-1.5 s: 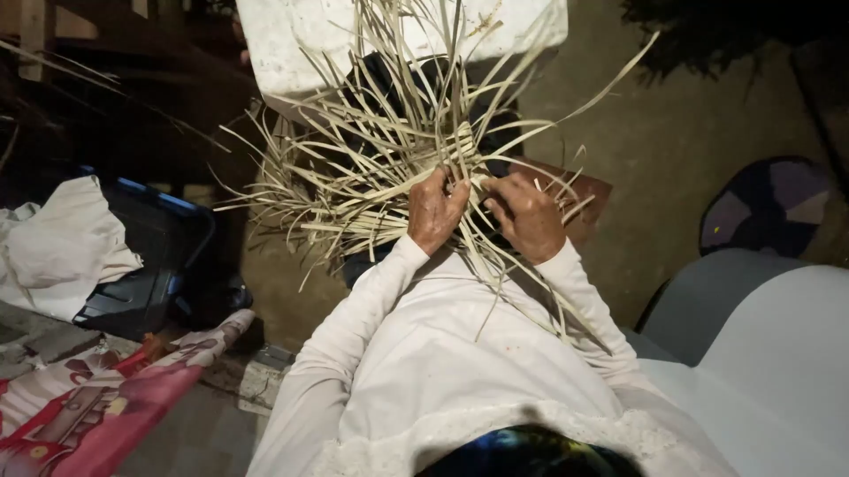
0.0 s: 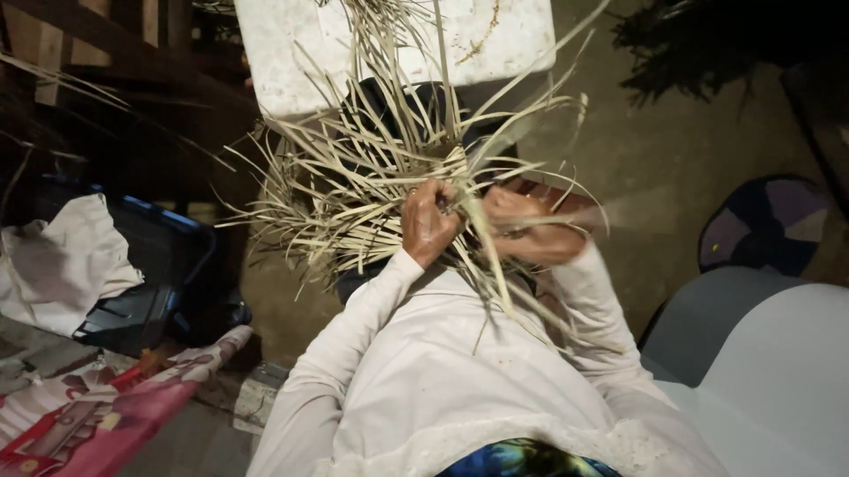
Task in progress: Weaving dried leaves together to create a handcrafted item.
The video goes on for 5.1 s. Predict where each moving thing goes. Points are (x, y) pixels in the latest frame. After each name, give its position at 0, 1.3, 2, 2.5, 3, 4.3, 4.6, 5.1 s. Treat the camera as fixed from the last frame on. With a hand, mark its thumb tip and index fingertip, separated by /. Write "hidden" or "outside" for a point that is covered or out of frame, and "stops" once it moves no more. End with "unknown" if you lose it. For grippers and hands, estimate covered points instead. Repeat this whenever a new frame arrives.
left hand: (464, 207)/(451, 198) (440, 212)/(439, 216) (438, 210)/(442, 204) (442, 203)/(439, 206) (445, 206)/(446, 208) (450, 196)/(442, 209) (450, 204)/(448, 211) (455, 208)/(450, 209)
right hand: (478, 230)/(481, 227) (454, 211)/(447, 205) (447, 232)/(456, 224) (472, 205)/(473, 210) (465, 211)/(466, 221) (476, 231)/(481, 214) (473, 211)/(475, 210) (457, 193)/(458, 181)

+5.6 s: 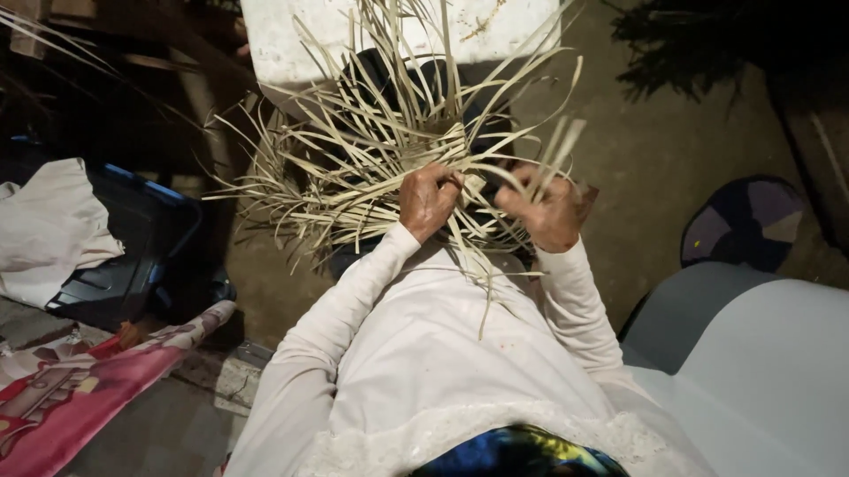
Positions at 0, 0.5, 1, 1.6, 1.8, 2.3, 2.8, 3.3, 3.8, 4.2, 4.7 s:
left hand: (459, 178)/(458, 185) (461, 181)/(459, 189) (460, 188)/(456, 191) (456, 191)/(459, 192) (463, 190)/(461, 193) (455, 183)/(463, 180) (458, 177)/(456, 168) (393, 122)/(388, 152) (452, 172)/(442, 183) (454, 165)/(449, 161) (447, 170)/(447, 170)
right hand: (502, 194)/(507, 194) (484, 181)/(479, 184) (467, 202)/(478, 194) (465, 198)/(485, 195) (493, 216)/(487, 203) (761, 198)/outside (457, 226)/(475, 190) (464, 223)/(474, 189) (456, 217)/(467, 186) (457, 176)/(456, 161) (490, 192)/(496, 182)

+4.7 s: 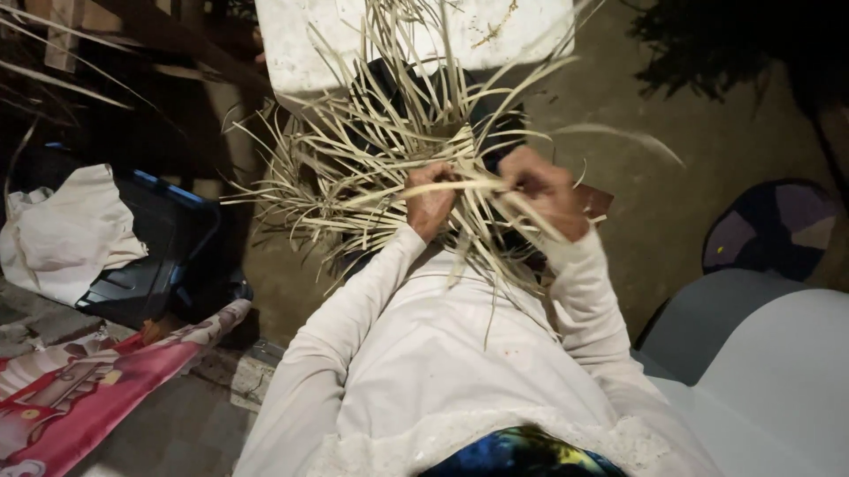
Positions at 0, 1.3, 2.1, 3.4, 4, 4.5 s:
left hand: (458, 176)/(458, 175) (453, 185)/(456, 188) (457, 186)/(457, 191) (464, 186)/(465, 186) stops
right hand: (500, 198)/(505, 188) (457, 177)/(452, 172) (487, 179)/(487, 189) (486, 208)/(483, 217) (474, 170)/(483, 191) (460, 181)/(471, 168)

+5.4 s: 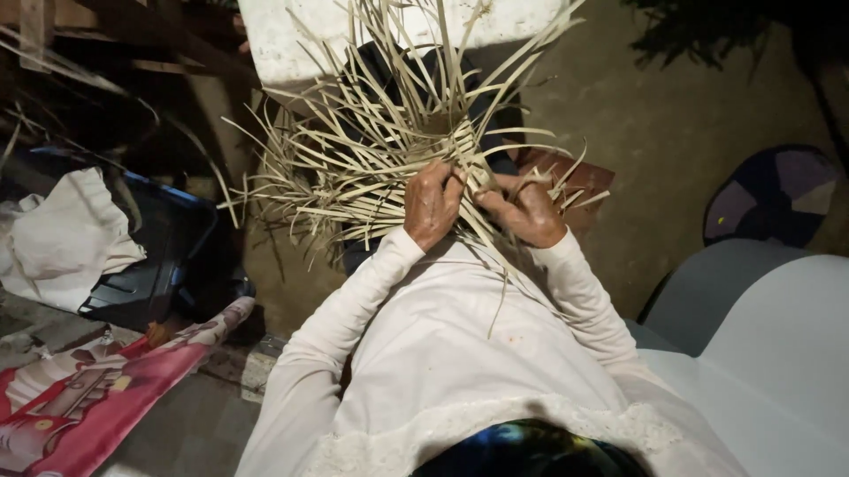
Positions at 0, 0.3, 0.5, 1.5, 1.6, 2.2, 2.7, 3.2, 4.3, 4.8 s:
right hand: (484, 198)/(485, 202) (474, 173)/(477, 180) (472, 167)/(483, 168) (485, 200)/(491, 196) (483, 198)/(489, 198) (706, 186)/(608, 177) (495, 190)/(490, 171) (478, 188)/(482, 188) (516, 220)/(523, 218) (473, 197)/(474, 176)

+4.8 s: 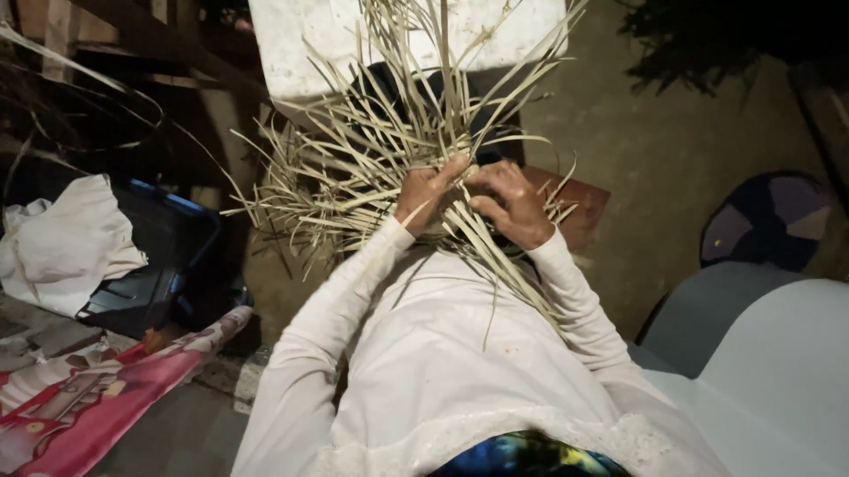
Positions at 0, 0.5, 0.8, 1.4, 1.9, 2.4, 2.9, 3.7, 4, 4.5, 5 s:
left hand: (463, 167)/(451, 202) (439, 186)/(431, 197) (437, 176)/(432, 182) (451, 189)/(448, 199) (447, 188)/(453, 184) (454, 182)/(456, 186) (461, 194)/(462, 192) (454, 181)/(456, 187) stops
right hand: (471, 200)/(472, 179) (466, 207)/(461, 190) (471, 207)/(463, 191) (447, 182)/(445, 173) (455, 207)/(459, 201) (470, 207)/(477, 200) (474, 178)/(476, 194) (467, 204)/(473, 200) (482, 179)/(491, 181) (463, 160)/(478, 167) (459, 174)/(469, 154)

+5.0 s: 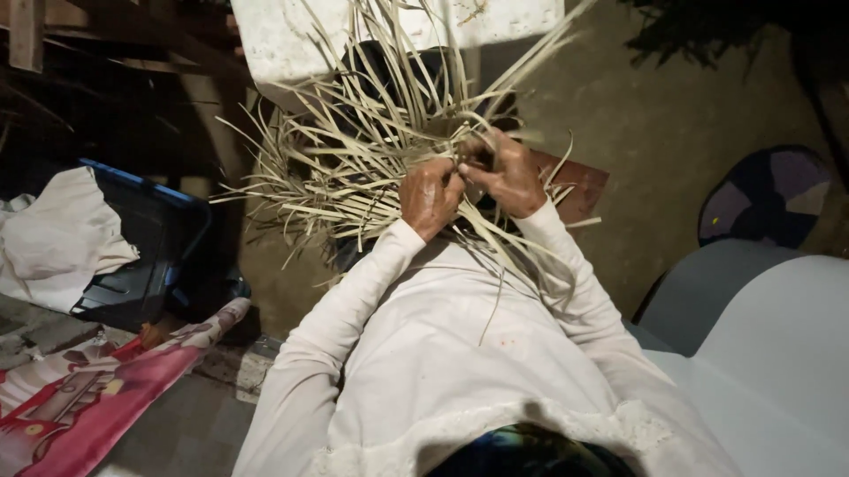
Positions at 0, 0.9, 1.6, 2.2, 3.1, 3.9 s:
right hand: (459, 171)/(469, 150) (483, 182)/(484, 175) (469, 177)/(476, 157) (545, 201)/(516, 183) (480, 190)/(484, 188) (456, 228)/(457, 191)

